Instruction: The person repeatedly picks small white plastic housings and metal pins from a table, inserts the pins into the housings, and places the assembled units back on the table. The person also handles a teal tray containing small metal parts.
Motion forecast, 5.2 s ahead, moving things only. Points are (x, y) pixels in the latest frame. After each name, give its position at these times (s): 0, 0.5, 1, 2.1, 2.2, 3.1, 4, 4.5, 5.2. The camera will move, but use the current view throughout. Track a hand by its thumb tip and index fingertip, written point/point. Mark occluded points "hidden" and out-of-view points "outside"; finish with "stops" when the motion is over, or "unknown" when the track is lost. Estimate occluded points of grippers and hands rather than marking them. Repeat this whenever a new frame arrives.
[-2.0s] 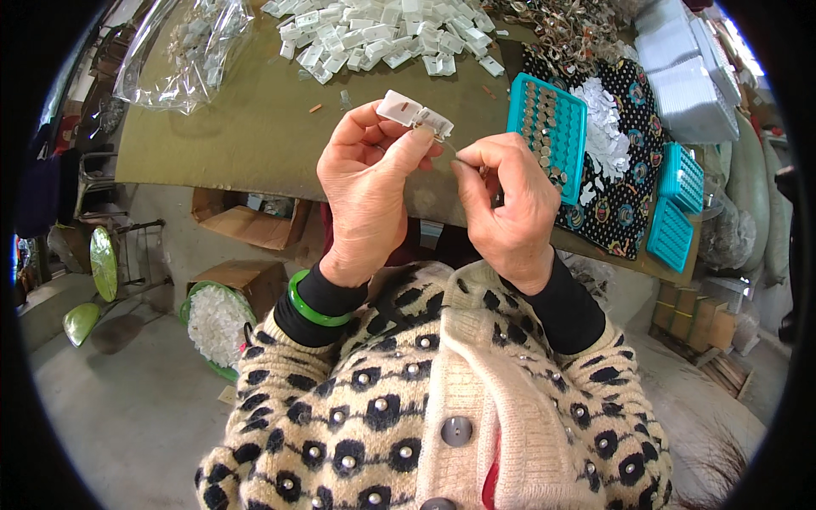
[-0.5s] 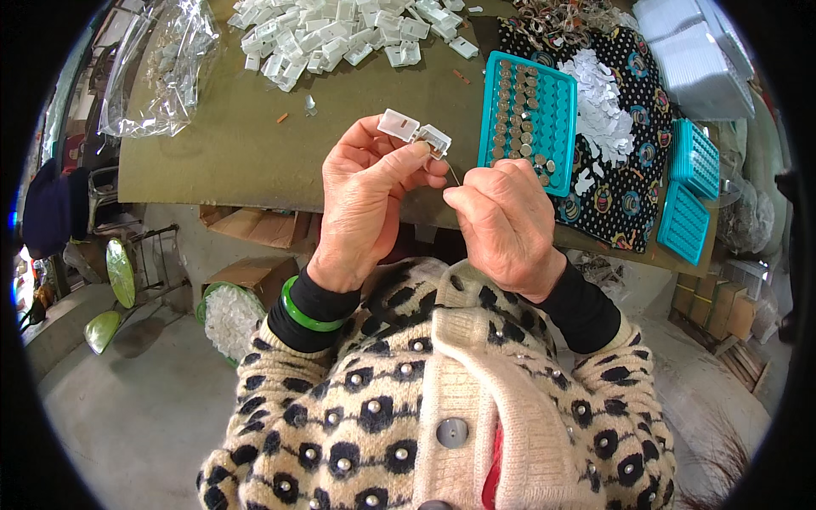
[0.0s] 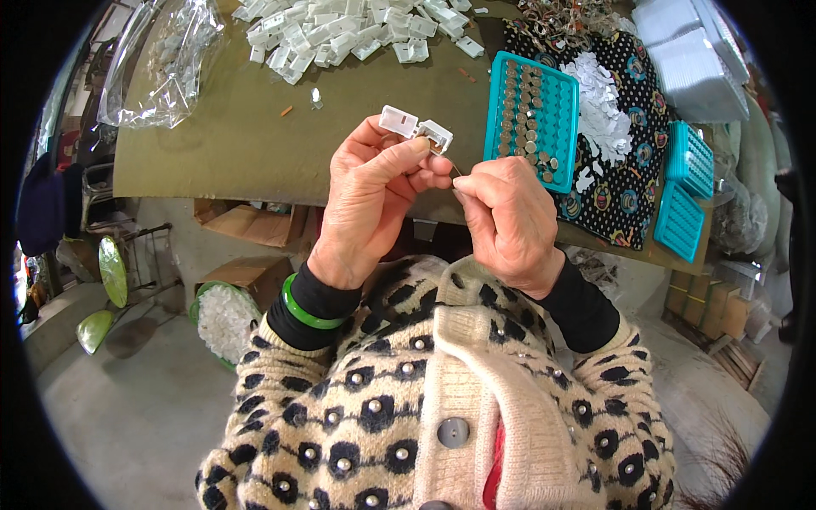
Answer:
white hinged plastic housing: (417, 130) (401, 135) (383, 133) (422, 167) (431, 169) (482, 170) (475, 144) (477, 140) (470, 147)
small circuit board with coiled wire: (445, 157) (428, 163) (407, 152) (430, 235) (432, 237) (482, 231) hidden hidden hidden
silver button battery: hidden hidden hidden hidden hidden hidden (545, 128) (481, 162) (468, 164)
left hand: (418, 140)/(411, 125) (402, 147)/(395, 131) (389, 151)/(368, 133) (408, 178)/(415, 161) (417, 183)/(425, 166) (481, 192)/(474, 177) (474, 173)/(478, 146) (473, 175)/(477, 139) (463, 180)/(468, 150)
right hand: (460, 191)/(463, 181) (445, 198)/(442, 189) (423, 166)/(423, 162) (563, 163)/(563, 150) (562, 161)/(562, 148) (541, 175)/(549, 173) (555, 138)/(557, 132) (497, 169)/(497, 158) (485, 167)/(480, 157)

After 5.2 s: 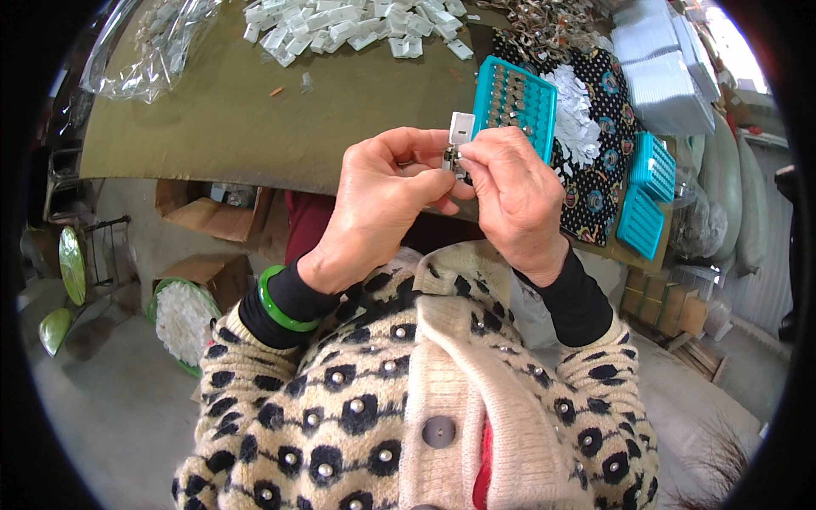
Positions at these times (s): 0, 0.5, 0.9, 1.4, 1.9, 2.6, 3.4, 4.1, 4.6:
white hinged plastic housing: (459, 140) (470, 146) (443, 156) (457, 141) (464, 137) (456, 131) (479, 144) (467, 151) (453, 168)
small circuit board with coiled wire: hidden hidden (462, 200) (465, 196) (456, 198) (442, 200) (447, 208) (451, 216) (450, 237)
silver button battery: hidden hidden hidden (520, 138) (517, 135) (465, 138) (463, 148) (462, 158) hidden
left hand: (450, 171)/(454, 143) (466, 164)/(463, 151) (440, 168)/(443, 149) (453, 145)/(459, 144) (443, 138)/(466, 129) (437, 150)/(450, 128) (460, 171)/(459, 146) (441, 160)/(452, 142) (431, 159)/(442, 153)
right hand: (471, 159)/(470, 149) (478, 180)/(480, 163) (530, 132)/(530, 122) (527, 146)/(528, 137) (529, 149)/(531, 137) (477, 142)/(479, 130) (482, 151)/(483, 127) (484, 139)/(485, 118) (448, 176)/(444, 146)

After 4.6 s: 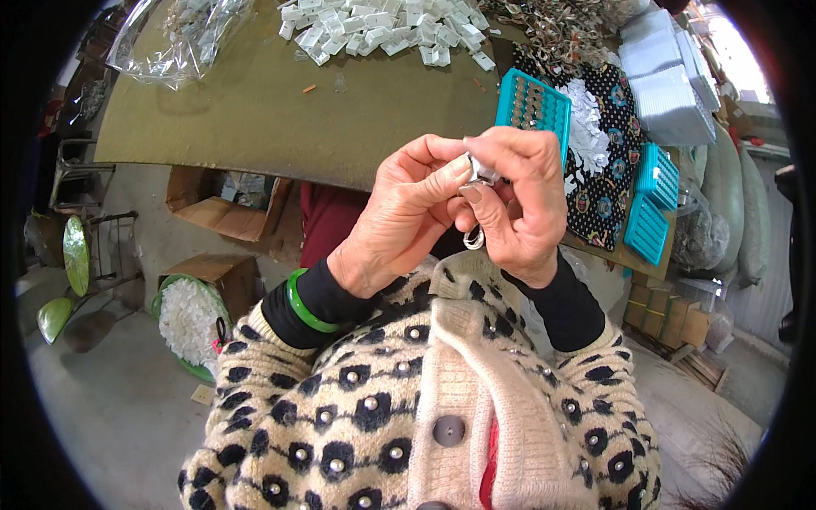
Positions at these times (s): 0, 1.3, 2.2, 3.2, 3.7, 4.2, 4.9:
white hinged plastic housing: (479, 170) (484, 177) (491, 178) (475, 163) (468, 173) (473, 166) (450, 152)
small white plastic tab: hidden (566, 180) (571, 182) (493, 158) hidden hidden hidden
left hand: (459, 160)/(468, 156) (480, 174)/(482, 158) (486, 170)/(489, 158) (453, 146)/(471, 137) (459, 159)/(464, 152) (454, 150)/(464, 146) (448, 135)/(454, 132)
right hand: (473, 177)/(473, 148) (573, 184)/(578, 174) (573, 180)/(573, 174) (495, 162)/(499, 159) (485, 172)/(485, 167) (526, 115)/(535, 120) (601, 28)/(595, 29)

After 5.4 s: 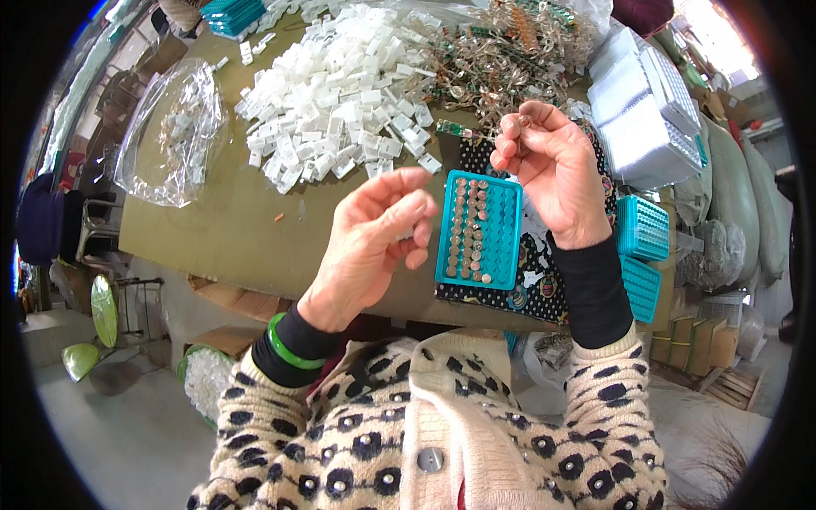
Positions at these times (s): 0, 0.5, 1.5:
white hinged plastic housing: (407, 232) (377, 229) (367, 286)
green circuit board with coiled wire: (462, 131) (408, 208) (397, 258)
left hand: (413, 193)/(427, 180) (417, 218)/(418, 196) (371, 246)/(379, 259)
right hand: (528, 128)/(520, 110) (461, 228)/(458, 200) (413, 264)/(418, 259)

